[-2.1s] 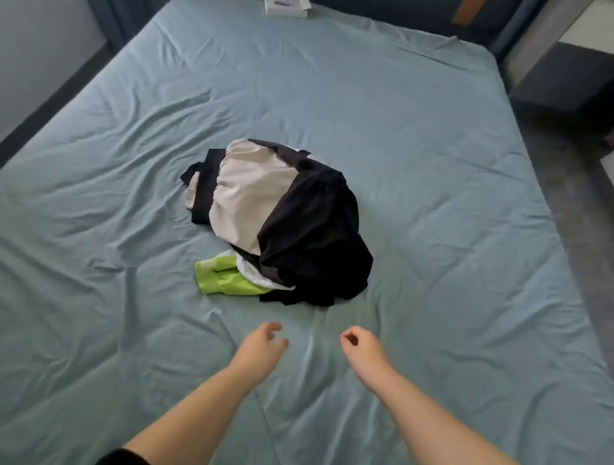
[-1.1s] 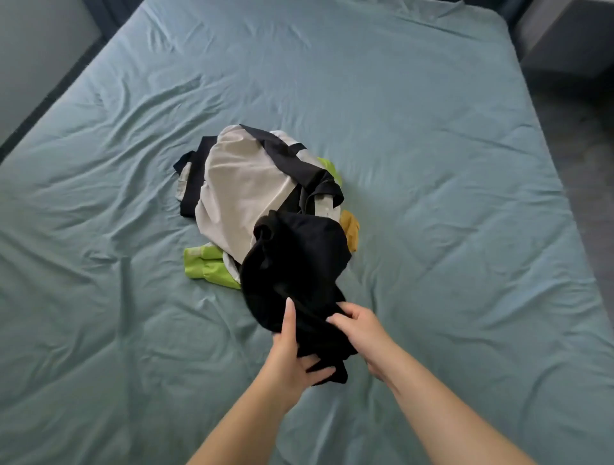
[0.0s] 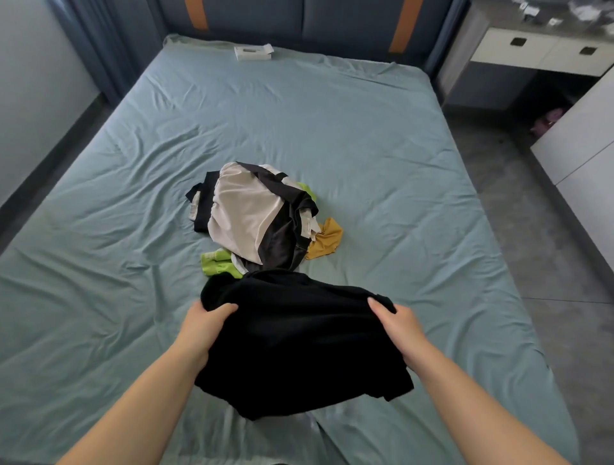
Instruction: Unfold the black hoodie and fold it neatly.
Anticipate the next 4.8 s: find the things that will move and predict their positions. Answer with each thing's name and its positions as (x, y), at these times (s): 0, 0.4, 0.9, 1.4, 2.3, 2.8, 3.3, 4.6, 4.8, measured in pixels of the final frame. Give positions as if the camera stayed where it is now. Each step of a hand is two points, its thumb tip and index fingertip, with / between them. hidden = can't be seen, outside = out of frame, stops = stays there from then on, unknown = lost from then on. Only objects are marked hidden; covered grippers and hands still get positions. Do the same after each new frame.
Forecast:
black sweatshirt with colorful print: (302, 340) (316, 320) (359, 374) (326, 395) (341, 370) (370, 387) (370, 343) (348, 299) (349, 303)
left hand: (237, 303)/(227, 298) (321, 338)/(326, 309) (314, 360)/(314, 298) (352, 315)/(348, 341) (283, 301)/(284, 308) (305, 312)/(295, 327) (316, 283)/(315, 283) (330, 335)/(326, 304) (329, 334)/(325, 303)
right hand: (368, 298)/(366, 309) (340, 300)/(336, 300) (377, 342)/(391, 340) (347, 354)/(331, 297) (409, 281)/(402, 303) (440, 330)/(440, 350) (440, 309)/(445, 313) (370, 354)/(367, 330) (381, 335)/(380, 311)

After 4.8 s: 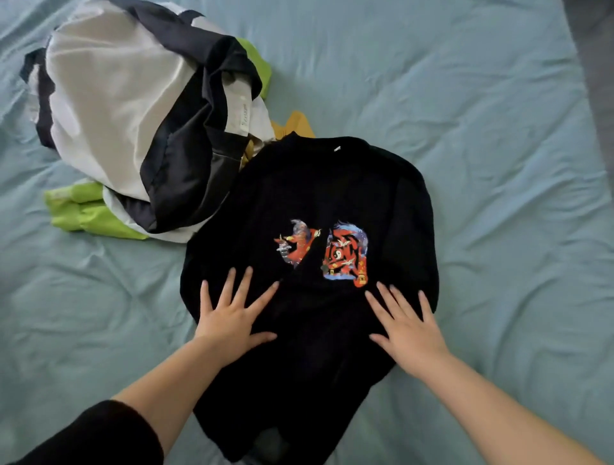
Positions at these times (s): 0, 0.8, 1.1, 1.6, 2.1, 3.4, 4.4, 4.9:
black sweatshirt with colorful print: (312, 283) (314, 284) (325, 311) (320, 308) (321, 334) (339, 345) (533, 400) (570, 385)
left hand: (277, 332)/(271, 278) (298, 421)/(301, 380) (366, 458)/(364, 427) (270, 428)/(269, 423) outside/(224, 407) (471, 419)/(450, 392) outside outside
right hand: (370, 329)/(372, 287) (491, 409)/(486, 376) (359, 404)/(341, 410) (384, 434)/(392, 422) outside/(420, 412) (469, 396)/(463, 389) outside outside

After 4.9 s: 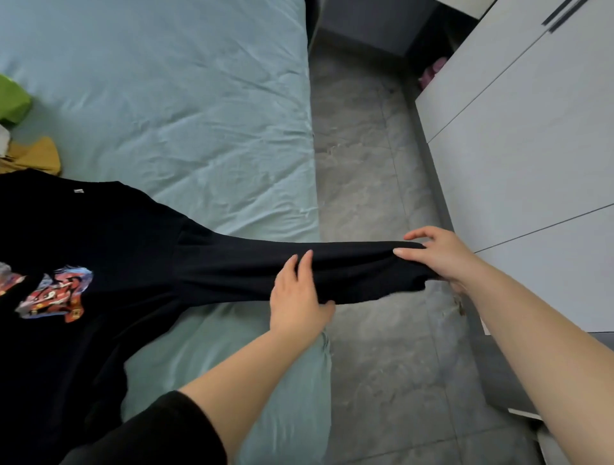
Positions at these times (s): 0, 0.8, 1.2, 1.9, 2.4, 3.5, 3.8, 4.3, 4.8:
black sweatshirt with colorful print: (58, 321) outside (19, 337) (13, 332) (18, 327) (96, 300) (136, 288) (122, 267) (105, 299)
left hand: (333, 298)/(308, 249) (298, 224)/(301, 230) (43, 292)/(47, 286) outside (2, 288)/outside (194, 193)/(197, 191) (211, 197)/(213, 174) (213, 273)/(208, 238) (191, 403)/(193, 352)
right hand: (392, 252)/(401, 240) (296, 292)/(249, 299) (146, 309)/(149, 307) (124, 307)/(135, 306) (103, 296)/(125, 267) (211, 271)/(208, 278) (239, 251)/(245, 258) (183, 365)/(190, 360) (242, 399)/(253, 399)

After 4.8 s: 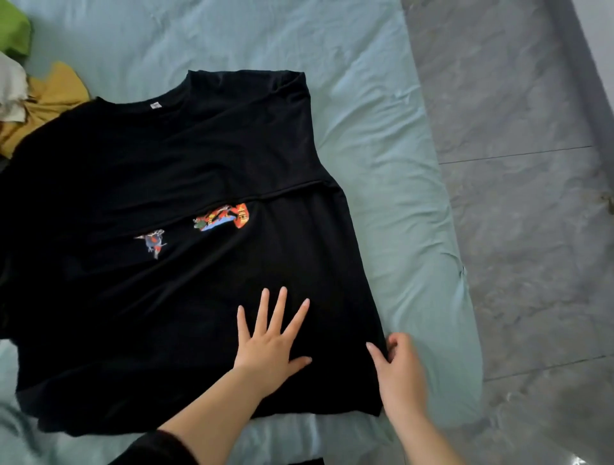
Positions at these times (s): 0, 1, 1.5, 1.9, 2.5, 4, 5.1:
black sweatshirt with colorful print: (187, 249) (171, 273) (156, 269) (163, 286) (169, 283) outside outside
left hand: (311, 353)/(301, 298) (69, 413)/(34, 389) (73, 426)/(84, 416) outside outside outside outside
right hand: (369, 345)/(383, 345) (141, 426)/(141, 450) (183, 402)/(186, 401) outside/(206, 457) (243, 456)/outside outside outside

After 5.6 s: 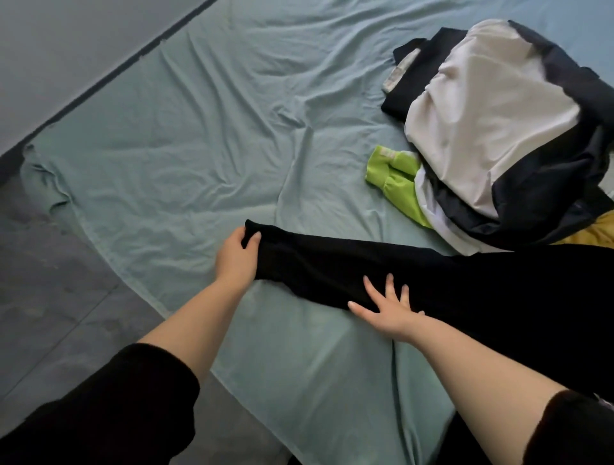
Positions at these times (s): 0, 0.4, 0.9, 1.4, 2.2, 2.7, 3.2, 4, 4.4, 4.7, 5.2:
black sweatshirt with colorful print: (556, 345) outside outside outside outside outside outside outside outside outside outside
left hand: (256, 233)/(259, 236) (465, 326)/(482, 320) (605, 390)/(602, 350) outside outside outside outside outside outside outside outside/(605, 336)
right hand: (347, 303)/(363, 278) (471, 313)/(444, 303) outside outside outside outside outside outside outside outside outside

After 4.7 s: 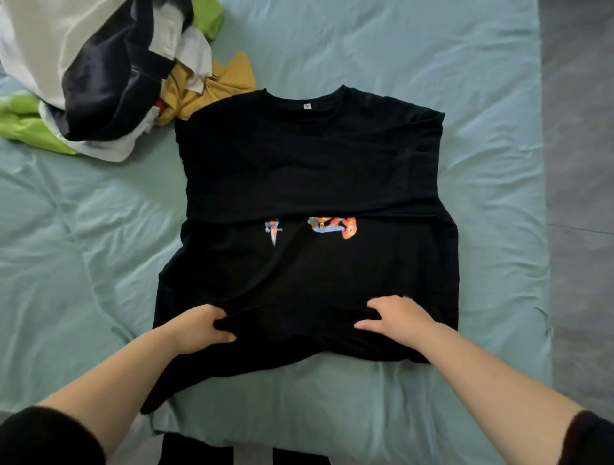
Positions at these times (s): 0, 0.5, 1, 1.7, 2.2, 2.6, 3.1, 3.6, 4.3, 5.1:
black sweatshirt with colorful print: (307, 235) (306, 207) (309, 186) (307, 178) (307, 176) (308, 175) (291, 222) (273, 281) (265, 280) (270, 270)
left hand: (239, 340)/(227, 337) (238, 174)/(236, 166) (217, 104)/(216, 111) (256, 161)/(247, 125) (261, 228)/(261, 184) (203, 221)/(215, 233) (154, 269)/(148, 266) (125, 286)/(98, 284) (161, 177)/(155, 166) (258, 291)/(257, 238)
right hand: (354, 324)/(368, 315) (380, 159)/(384, 155) (396, 107)/(388, 112) (343, 158)/(355, 130) (358, 216)/(366, 189) (388, 224)/(376, 231) (377, 300)/(380, 301) (394, 357)/(404, 379) (382, 220)/(394, 218) (281, 278)/(295, 244)

